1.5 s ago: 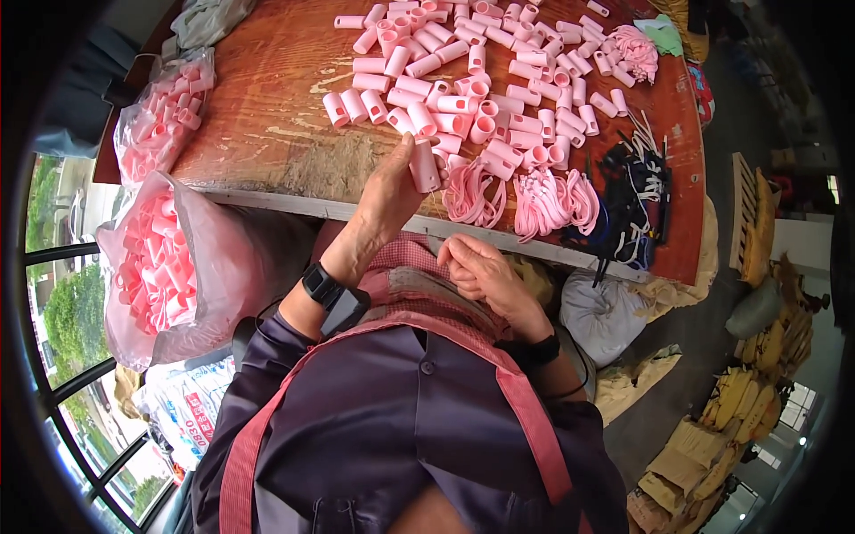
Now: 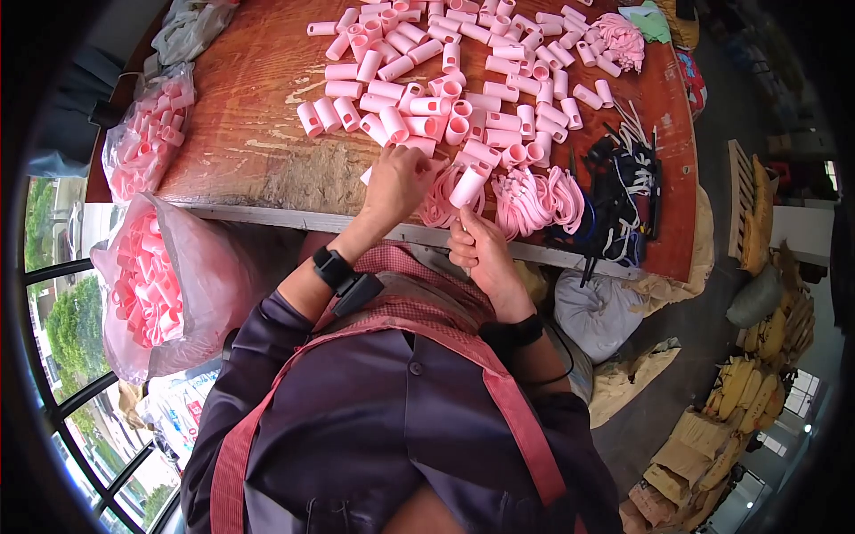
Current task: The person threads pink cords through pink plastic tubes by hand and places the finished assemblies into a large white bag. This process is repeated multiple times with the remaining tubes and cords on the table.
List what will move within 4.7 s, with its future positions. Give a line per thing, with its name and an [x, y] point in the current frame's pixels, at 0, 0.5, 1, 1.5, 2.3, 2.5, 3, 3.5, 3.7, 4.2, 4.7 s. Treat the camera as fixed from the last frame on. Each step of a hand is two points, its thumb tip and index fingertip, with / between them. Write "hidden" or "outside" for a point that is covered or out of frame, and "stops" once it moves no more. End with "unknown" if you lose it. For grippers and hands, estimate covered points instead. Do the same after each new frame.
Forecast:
pink plastic tube: [469, 186] [473, 144] [396, 199] [371, 207] hidden hidden hidden hidden hidden hidden hidden
pink plastic tube: [371, 175] [371, 175] [371, 175] [371, 175] [371, 175] [371, 175] [374, 164] [345, 183] [343, 187] [413, 191] [447, 184]
thin metal threading hook: [462, 210] hidden hidden hidden [438, 219] [424, 224] [414, 218] [378, 227] [385, 231] hidden hidden
pink cord: [436, 174] [433, 187] [365, 167] [352, 149] hidden hidden hidden hidden hidden hidden hidden
left hand: [431, 167]/[421, 161] [430, 192]/[433, 192] [354, 164]/[382, 166] [342, 144]/[366, 153] [135, 205]/[126, 209] [244, 174]/[225, 164] [384, 161]/[378, 156] [341, 149]/[368, 158] [343, 157]/[366, 160] [389, 178]/[394, 162] [400, 177]/[391, 172]
right hand: [470, 206]/[452, 217] [459, 169]/[444, 174] [410, 212]/[408, 218] [389, 235]/[392, 263] [454, 208]/[441, 226] [433, 218]/[421, 235] [425, 235]/[416, 255] [398, 247]/[396, 272] [401, 246]/[398, 270] [419, 215]/[411, 235] [436, 205]/[423, 227]

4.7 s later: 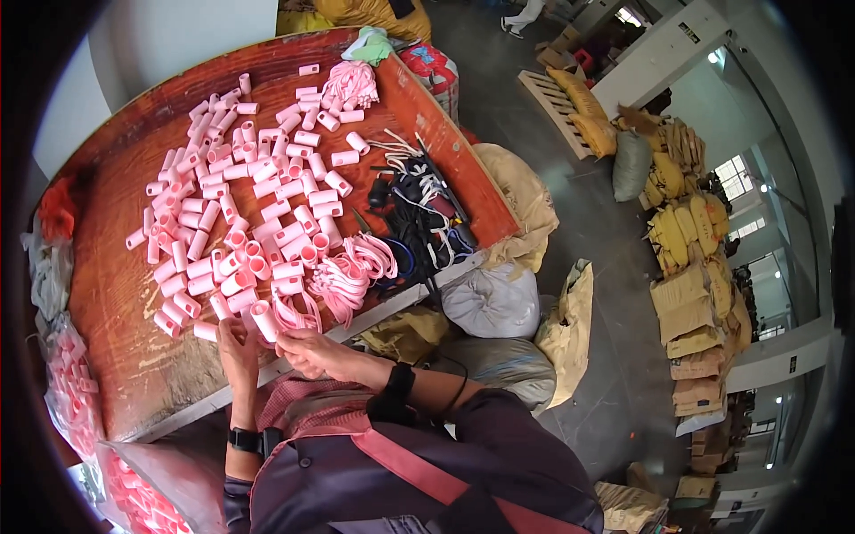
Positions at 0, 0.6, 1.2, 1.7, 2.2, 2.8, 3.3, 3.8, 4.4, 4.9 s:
pink plastic tube: [266, 320] [253, 320] [228, 321] [244, 302] [256, 334] [235, 367] [155, 371] hidden hidden hidden
pink plastic tube: [207, 331] [207, 331] [207, 331] [207, 331] [207, 331] [207, 331] [207, 331] [207, 331] [209, 362] [191, 345]
thin metal threading hook: hidden hidden hidden hidden hidden hidden [254, 385] [240, 346] [237, 349] [235, 351]
pink cord: hidden [224, 323] [243, 334] [250, 327] [271, 354] [260, 378] [200, 380] hidden hidden hidden
left hand: [250, 329]/[242, 329] [203, 313]/[202, 314] [240, 338]/[231, 330] [249, 337]/[252, 336] [212, 326]/[225, 323] [202, 335]/[217, 334] [126, 350]/[128, 329] [114, 394]/[112, 381] [203, 368]/[195, 348] [197, 346]/[183, 328]
right hand: [278, 335]/[283, 356] [267, 335]/[267, 352] [243, 344]/[238, 321] [252, 329]/[252, 317] [281, 344]/[279, 347] [263, 383]/[275, 396] [271, 393]/[289, 407] [246, 357]/[256, 377] unknown

